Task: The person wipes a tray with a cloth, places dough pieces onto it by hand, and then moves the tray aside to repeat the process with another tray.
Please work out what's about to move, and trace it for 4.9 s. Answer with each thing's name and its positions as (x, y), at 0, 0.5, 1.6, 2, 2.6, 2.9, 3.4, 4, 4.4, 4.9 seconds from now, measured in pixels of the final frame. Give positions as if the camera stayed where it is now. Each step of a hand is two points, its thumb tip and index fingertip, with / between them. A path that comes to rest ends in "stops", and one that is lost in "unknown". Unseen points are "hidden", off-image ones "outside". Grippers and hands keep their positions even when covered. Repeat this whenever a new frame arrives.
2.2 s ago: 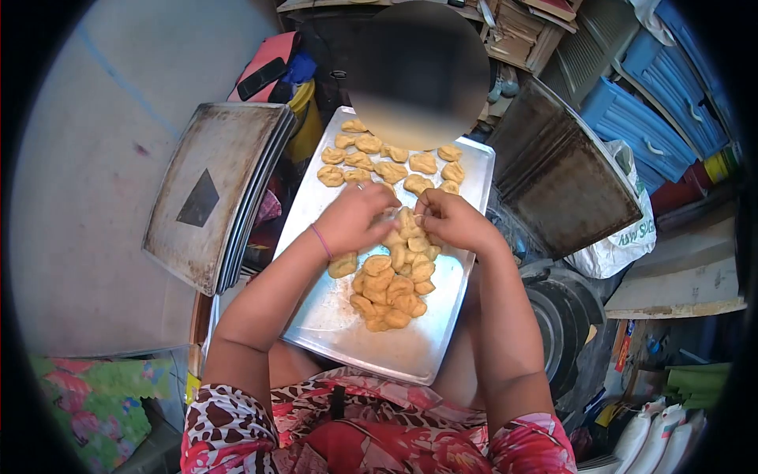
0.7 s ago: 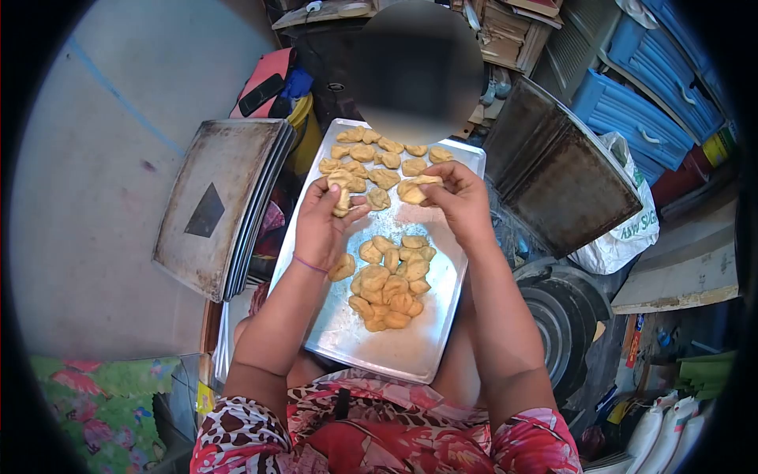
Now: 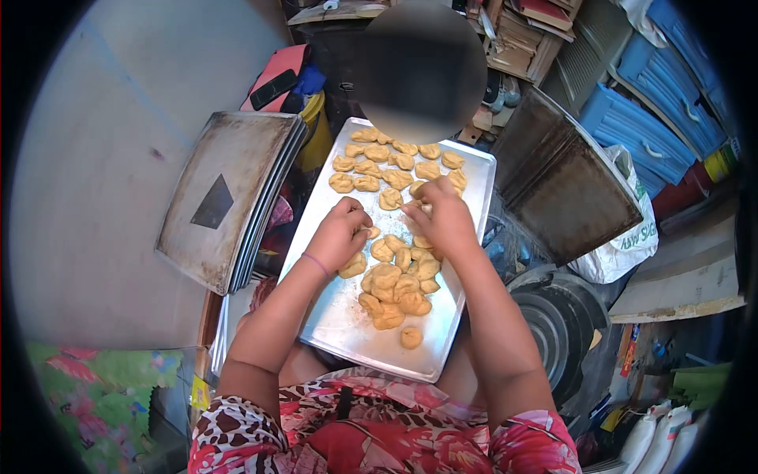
left hand: (365, 231)/(368, 220) (410, 217)/(412, 211) (332, 199)/(332, 189) (357, 208)/(360, 199) (387, 225)/(386, 215) (407, 237)/(412, 222) (345, 243)/(349, 228) (323, 229)/(322, 213) (348, 235)/(349, 220) (325, 228)/(326, 209)
right hand: (409, 212)/(420, 200) (441, 210)/(449, 207) (369, 210)/(362, 194) (387, 239)/(390, 224) (411, 228)/(408, 212) (439, 240)/(438, 229) (438, 238)/(441, 225) (358, 261)/(362, 247) (379, 241)/(384, 228) (398, 273)/(399, 265)

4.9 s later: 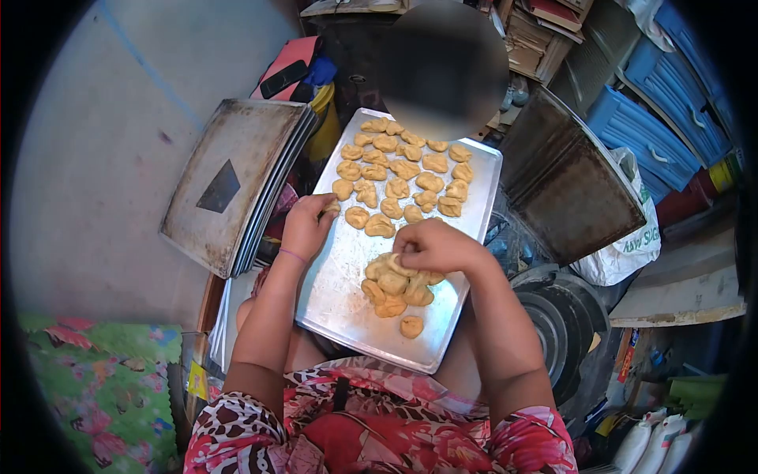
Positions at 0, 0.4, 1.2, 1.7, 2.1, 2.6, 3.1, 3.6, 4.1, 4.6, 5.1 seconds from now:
long dough piece: hidden hidden hidden hidden (341, 262) (319, 255) (315, 236) stops
left hand: (331, 214)/(332, 195) (384, 233)/(387, 222) (403, 266)/(400, 254) (389, 275)/(385, 263) (339, 250)/(337, 249) (317, 239)/(322, 231) (316, 230)/(319, 219) (318, 239)/(319, 221) (364, 265)/(369, 253) (398, 275)/(403, 262) (390, 301)/(388, 293)
right hand: (402, 260)/(403, 252) (406, 233)/(412, 222) (437, 264)/(444, 252) (457, 294)/(460, 274) (372, 239)/(373, 222) (335, 247)/(328, 229) (373, 251)/(372, 236) (373, 303)/(370, 288) (405, 285)/(410, 266) (432, 272)/(431, 261) (444, 299)/(454, 280)

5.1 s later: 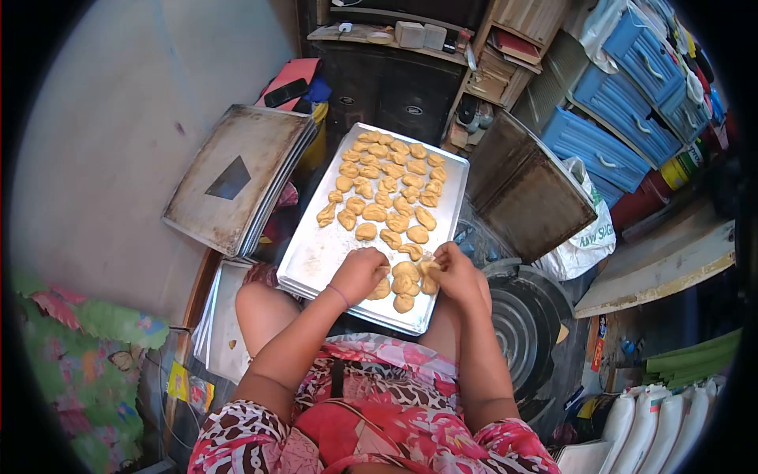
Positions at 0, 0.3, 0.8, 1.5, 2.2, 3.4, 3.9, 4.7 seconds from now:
round dough piece: (404, 303) (404, 303) (404, 303) (404, 303) (404, 303) (339, 262) (364, 272) (356, 270)
folded dough piece: (379, 287) (326, 235) (322, 236) stops
oval dough piece: (429, 277) (365, 231) (339, 239) stops
large dough piece: hidden (377, 287) (371, 285) (367, 252) hidden hidden (360, 250) (360, 250)
round dough piece: hidden hidden hidden hidden hidden (321, 252) (345, 264) (337, 262)
left hand: (385, 268)/(383, 262) (323, 222)/(321, 222) (325, 240)/(315, 233) (365, 256)/(365, 248) (383, 265)/(383, 254) (302, 255)/(297, 240) (340, 259)/(339, 248) (333, 266)/(339, 258)
right hand: (428, 267)/(435, 252) (369, 232)/(372, 221) (371, 279)/(369, 270) (397, 281)/(395, 269) (413, 269)/(416, 262) (345, 265)/(342, 259) (370, 277)/(370, 269) (370, 279)/(363, 276)

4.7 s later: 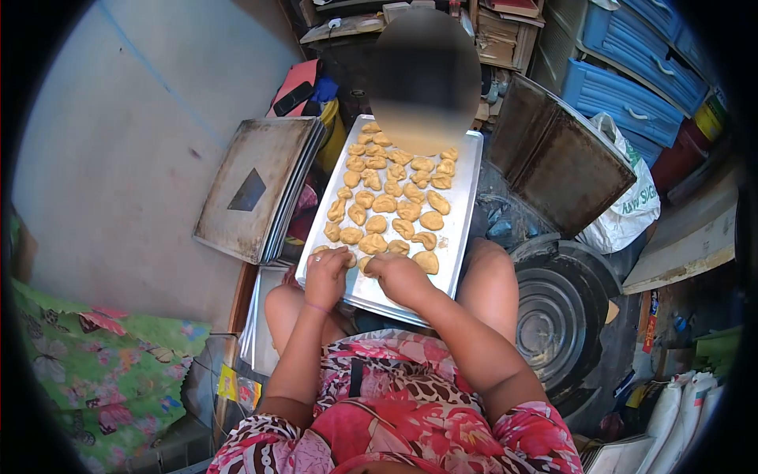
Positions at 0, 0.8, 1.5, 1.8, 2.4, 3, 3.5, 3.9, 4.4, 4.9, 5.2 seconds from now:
left hand: (345, 263)/(349, 254) (368, 270)/(367, 258) (367, 270)/(367, 260) (366, 271)/(366, 259) (366, 267)/(366, 255) (422, 270)/(422, 258) (386, 221)/(387, 212) (407, 198)/(408, 188) (417, 169)/(417, 162) (407, 159)/(409, 150) (396, 165)/(395, 154)
right hand: (381, 273)/(374, 271) (446, 234)/(445, 219) (433, 210)/(437, 195) (440, 177)/(444, 161) (450, 172)/(457, 163) (450, 173)/(454, 169) (437, 203)/(438, 192) (438, 197)/(437, 187) (451, 169)/(453, 160) (449, 167)/(453, 161) (434, 172)/(438, 165)

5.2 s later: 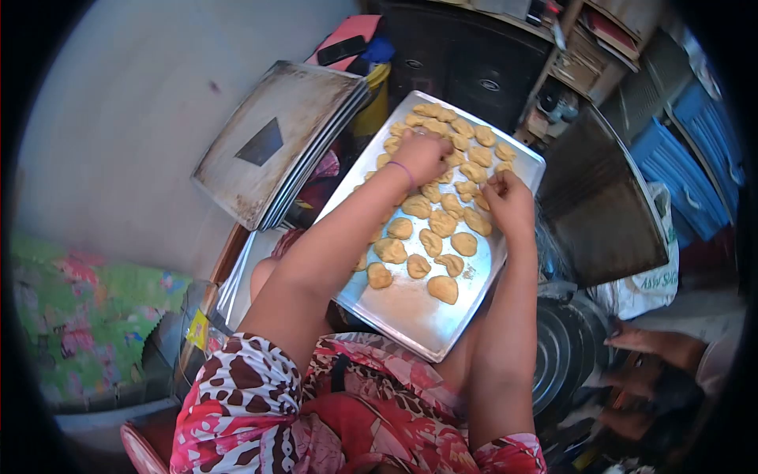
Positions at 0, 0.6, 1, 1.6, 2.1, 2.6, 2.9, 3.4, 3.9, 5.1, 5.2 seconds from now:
long dough piece: (359, 196) (359, 196) (359, 196) hidden hidden hidden hidden (374, 178) stops
folded dough piece: (348, 219) (348, 219) (348, 219) (348, 219) (348, 219) (348, 219) hidden hidden hidden (359, 195) (359, 195)
left hand: (443, 164)/(446, 151) (439, 178)/(443, 166) (447, 204)/(452, 191) (415, 181)/(424, 170) (410, 175)/(409, 164) (388, 168)/(382, 152) (398, 193)/(398, 177) (374, 187)/(374, 169) (385, 207)/(382, 194) (364, 204)/(362, 190) (362, 204)/(359, 190)
right hand: (485, 189)/(491, 181) (487, 193)/(497, 183) (481, 216)/(491, 204) (452, 204)/(454, 189) (455, 198)/(459, 188) (442, 202)/(446, 194) (419, 209)/(426, 194) (444, 226)/(450, 213) (470, 246)/(479, 233) (462, 236)/(467, 222) (462, 239)/(468, 225)

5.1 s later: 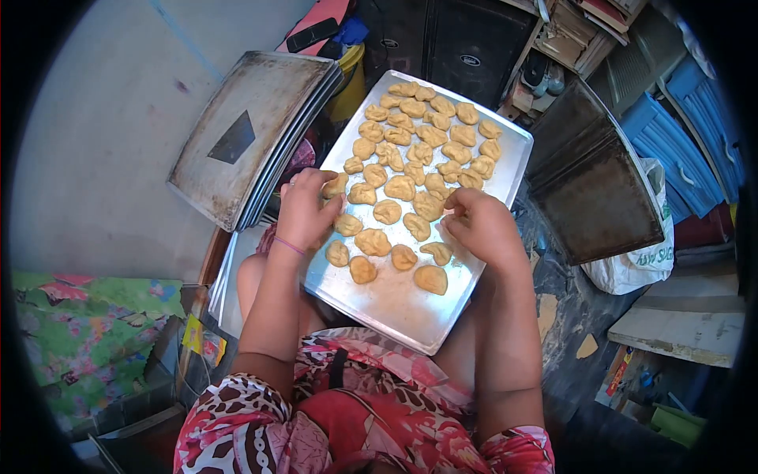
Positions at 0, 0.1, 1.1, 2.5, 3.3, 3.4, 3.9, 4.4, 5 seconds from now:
round dough piece: (362, 270) (362, 270) (362, 270) (362, 270) (362, 270) (362, 270) (361, 269) (363, 260) (366, 248)
flat dough piece: (431, 280) (431, 280) (431, 280) (437, 262) hidden hidden hidden (438, 265) hidden
round dough piece: (309, 240) (309, 240) (309, 240) (309, 240) (309, 240) (309, 240) (309, 240) (320, 223) (317, 225)
large dough piece: (372, 242) (372, 242) (372, 242) (381, 243) (384, 228) stops
left hand: (341, 196)/(337, 181) (339, 195)/(335, 181) (349, 186)/(342, 174) (380, 250)/(384, 231) (345, 220)/(348, 204) (336, 220)/(339, 202) (303, 232)/(307, 205) (314, 233)/(314, 213) (335, 277)/(335, 262)
right hand: (448, 223)/(453, 207) (449, 226)/(454, 211) (449, 236)/(454, 220) (446, 255)/(445, 241) (416, 226)/(420, 217) (417, 226)/(421, 217) (367, 264)/(369, 246) (343, 254)/(340, 244) (365, 266)/(370, 256)

